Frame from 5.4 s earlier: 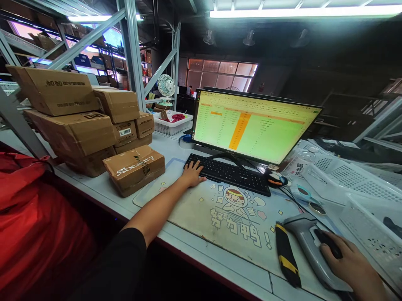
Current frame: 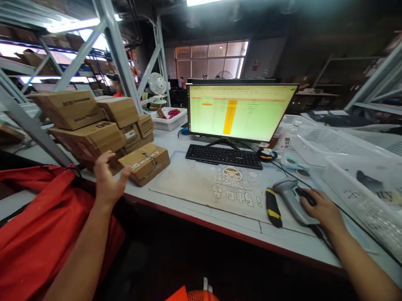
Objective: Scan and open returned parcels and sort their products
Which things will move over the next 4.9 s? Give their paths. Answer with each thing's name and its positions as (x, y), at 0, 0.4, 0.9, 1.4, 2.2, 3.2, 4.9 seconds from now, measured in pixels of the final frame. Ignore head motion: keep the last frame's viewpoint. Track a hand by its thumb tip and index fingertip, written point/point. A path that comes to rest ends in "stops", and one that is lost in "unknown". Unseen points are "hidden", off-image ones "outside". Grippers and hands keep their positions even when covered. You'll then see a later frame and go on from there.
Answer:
brown cardboard parcel with white lettering: (145, 163) (146, 164) (148, 164) (163, 175) (231, 200) (212, 174) (207, 175)
grey handheld barcode scanner: (293, 201) (293, 201) (293, 201) (293, 201) (293, 201) (237, 241) hidden
left hand: (131, 166)/(115, 154) (144, 176)/(123, 161) (145, 173)/(140, 167) (145, 193)/(131, 176) (196, 174)/(206, 178) (188, 186)/(187, 166) (195, 195)/(180, 168)
right hand: (302, 197)/(301, 191) (303, 197)/(301, 193) (308, 192)/(309, 188) (209, 163)/(208, 159) (265, 204)/(260, 192) (246, 255)/(236, 223) (252, 166)/(254, 162)

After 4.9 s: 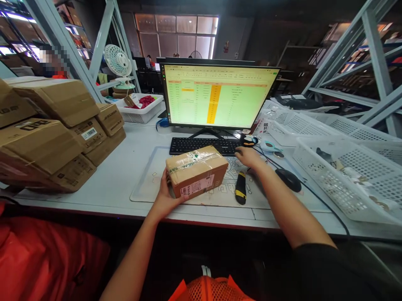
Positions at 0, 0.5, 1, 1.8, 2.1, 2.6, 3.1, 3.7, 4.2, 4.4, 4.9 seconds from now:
brown cardboard parcel with white lettering: (197, 171) (198, 171) (196, 171) (193, 180) (170, 161) (156, 172) (152, 173) (180, 188) (180, 181) (176, 178) (178, 178)
black and yellow utility knife: (241, 188) (241, 188) (239, 185) (236, 178) (245, 184) (187, 167) (187, 194) (192, 197) (254, 179) (234, 183) (230, 192)
left hand: (188, 196)/(165, 168) (187, 196)/(166, 167) (187, 194)/(168, 166) (179, 201)/(172, 172) (167, 184)/(145, 158) (159, 189)/(162, 161) (154, 185)/(149, 162) (176, 213)/(158, 173) (158, 207)/(144, 170) (158, 195)/(147, 165) (186, 181)/(177, 173)
right hand: (238, 153)/(239, 149) (226, 154)/(226, 150) unknown

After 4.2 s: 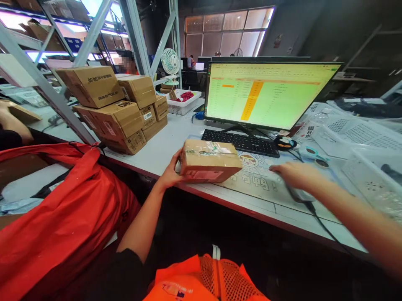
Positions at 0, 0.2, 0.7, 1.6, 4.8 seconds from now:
black and yellow utility knife: (283, 175) (260, 178) (268, 186) stops
left hand: (191, 175)/(183, 147) (192, 166)/(185, 144) (216, 162)/(209, 155) (215, 141)/(208, 144) unknown
right hand: (271, 168)/(264, 166) (260, 177)/(258, 170) (221, 145)/(218, 140) (215, 133)/(217, 140) (371, 215)/(375, 208)

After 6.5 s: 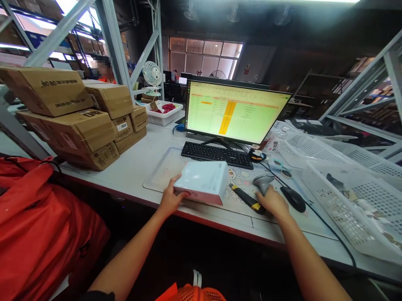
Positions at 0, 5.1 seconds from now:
grey handheld barcode scanner: (264, 186) (252, 203)
left hand: (187, 190)/(180, 175) (205, 219)/(203, 220)
right hand: (258, 189)/(267, 189) (246, 250)/(244, 238)

